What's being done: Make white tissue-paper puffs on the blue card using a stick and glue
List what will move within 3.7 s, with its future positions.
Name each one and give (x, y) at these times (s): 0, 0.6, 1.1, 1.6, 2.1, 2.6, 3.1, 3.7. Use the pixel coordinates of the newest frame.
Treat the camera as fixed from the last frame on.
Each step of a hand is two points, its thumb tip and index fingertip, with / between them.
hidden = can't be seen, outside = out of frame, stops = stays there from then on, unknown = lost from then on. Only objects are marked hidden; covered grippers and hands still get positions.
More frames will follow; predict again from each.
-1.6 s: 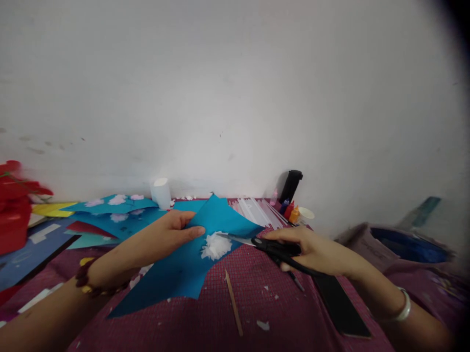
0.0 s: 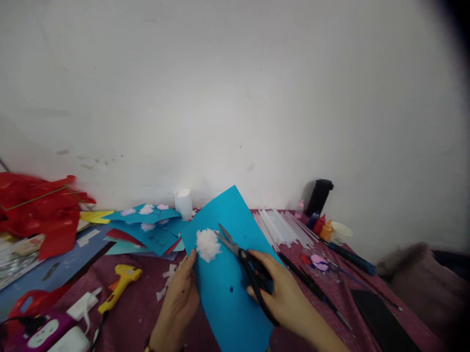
blue card with white tissue puff: (229, 274) (236, 290) (232, 284) (224, 286) (247, 267) (246, 282) (218, 316) (222, 317)
black-handled scissors: (248, 266) (250, 274) (264, 286) (257, 289) (291, 261) (311, 269) (301, 270) (294, 283)
left hand: (199, 246)/(204, 238) (211, 257)/(217, 251) (205, 257)/(210, 251) (207, 264)/(202, 250) (230, 243)/(231, 236) (244, 248)/(236, 259) (220, 257)/(229, 232) (222, 276)/(236, 250)
right hand: (251, 288)/(248, 253) (249, 298)/(245, 264) (263, 312)/(254, 272) (259, 312)/(250, 280) (296, 283)/(284, 249) (329, 293)/(304, 253) (316, 299)/(287, 256) (313, 319)/(279, 278)

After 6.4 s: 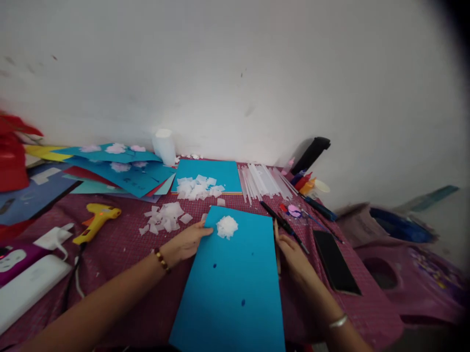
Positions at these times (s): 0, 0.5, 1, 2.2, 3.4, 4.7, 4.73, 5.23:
blue card with white tissue puff: (234, 278) (226, 266) stops
flat wooden stick: (278, 244) (280, 229) (275, 226) (223, 228) (229, 220) (235, 221) stops
left hand: (217, 230)/(222, 230) (207, 216)/(206, 213) (220, 203)/(224, 203) (208, 263)/(209, 262) (203, 246)/(211, 241) (210, 229)/(210, 233) stops
right hand: (275, 238)/(273, 245) (277, 240)/(282, 242) (275, 241)/(277, 242) (237, 233)/(234, 230) (233, 223)/(226, 229) (241, 224)/(236, 233) (242, 224)/(237, 232) (238, 223)/(233, 230)

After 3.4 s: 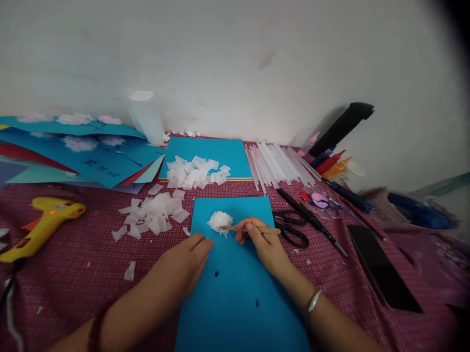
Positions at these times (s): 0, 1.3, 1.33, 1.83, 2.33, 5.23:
flat wooden stick: (252, 230) (262, 233) (263, 232) (258, 229) (258, 233) (253, 234)
yellow hot glue gun: (46, 223) (46, 223) (46, 223) (46, 223) (46, 223) (135, 276)
left hand: (205, 254)/(215, 246) (214, 229)/(214, 234) (214, 229)/(214, 233) (214, 230)/(213, 234) (213, 228)/(213, 234) (132, 303)/(136, 278)
right hand: (247, 223)/(237, 231) (258, 224)/(252, 236) (259, 223)/(253, 235) (255, 222)/(247, 233) (254, 223)/(248, 237) (250, 229)/(245, 238)

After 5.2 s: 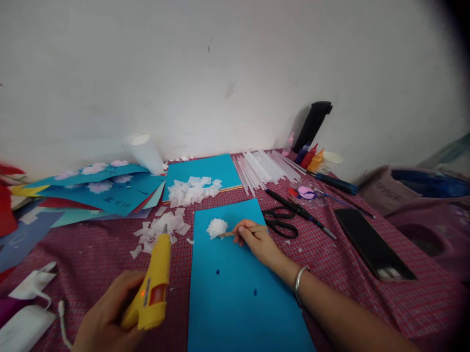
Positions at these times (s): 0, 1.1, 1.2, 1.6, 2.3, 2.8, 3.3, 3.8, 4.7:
yellow hot glue gun: (153, 286) (188, 279) (189, 280) (192, 270) (179, 269) (83, 264) (79, 243) (75, 248) (75, 248)
left hand: (151, 301)/(151, 280) (182, 270)/(176, 279) (183, 270)/(177, 277) (188, 263)/(183, 265) (176, 264)/(171, 266) (84, 270)/(82, 269) (109, 230)/(101, 225) (209, 241)/(212, 244) (177, 227)/(180, 226)

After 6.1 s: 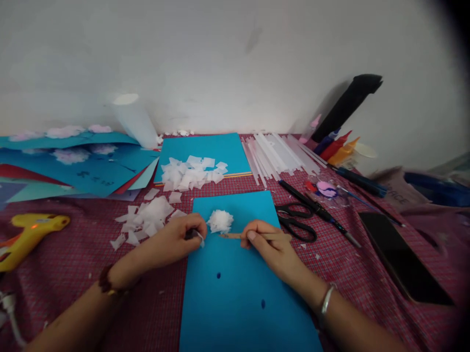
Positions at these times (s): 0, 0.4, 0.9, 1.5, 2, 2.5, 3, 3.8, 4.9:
flat wooden stick: (257, 237) (250, 233) (257, 232) (252, 240) (252, 244) (243, 268) (246, 268) (261, 264) (254, 249)
small white tissue square: (199, 237) (205, 236) (219, 238) (218, 237) stops
left hand: (198, 240)/(203, 243) (202, 233)/(204, 231) (212, 235)/(217, 229) (216, 227)/(216, 224) (210, 218)/(210, 222) (208, 221)/(210, 223) (214, 235)/(217, 220) (204, 236)/(217, 217) (206, 231)/(220, 214)
right hand: (248, 232)/(245, 244) (246, 229)/(241, 241) (249, 226)/(245, 236) (247, 236)/(243, 250) (246, 241)/(241, 251) (239, 276)/(231, 271) (242, 270)/(230, 270) (251, 266)/(244, 270) (246, 248)/(239, 255)

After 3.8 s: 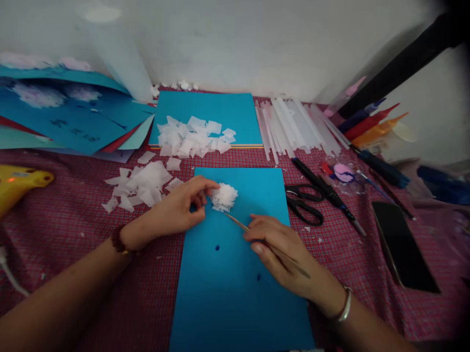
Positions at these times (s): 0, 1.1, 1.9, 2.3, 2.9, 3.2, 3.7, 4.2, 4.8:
flat wooden stick: (266, 244) (259, 228) (272, 218) (273, 220) (274, 221) (272, 223) (268, 227) (261, 223) (259, 217)
small white tissue square: hidden hidden hidden hidden hidden hidden (197, 176) (192, 182) (210, 221)
left hand: (205, 208)/(220, 190) (207, 203)/(224, 188) (208, 197)/(215, 186) (199, 214)/(210, 211) (183, 168)/(173, 164) (167, 162)/(162, 169) (197, 174)/(197, 184) (204, 188)/(194, 189) (206, 214)/(214, 216)
right hand: (255, 246)/(247, 248) (250, 226)/(242, 232) (263, 211)/(259, 227) (262, 212)/(250, 218) (260, 215)/(250, 220) (260, 216)/(250, 222) (256, 220)/(249, 233) (247, 218)/(236, 218) (248, 213)/(237, 212)

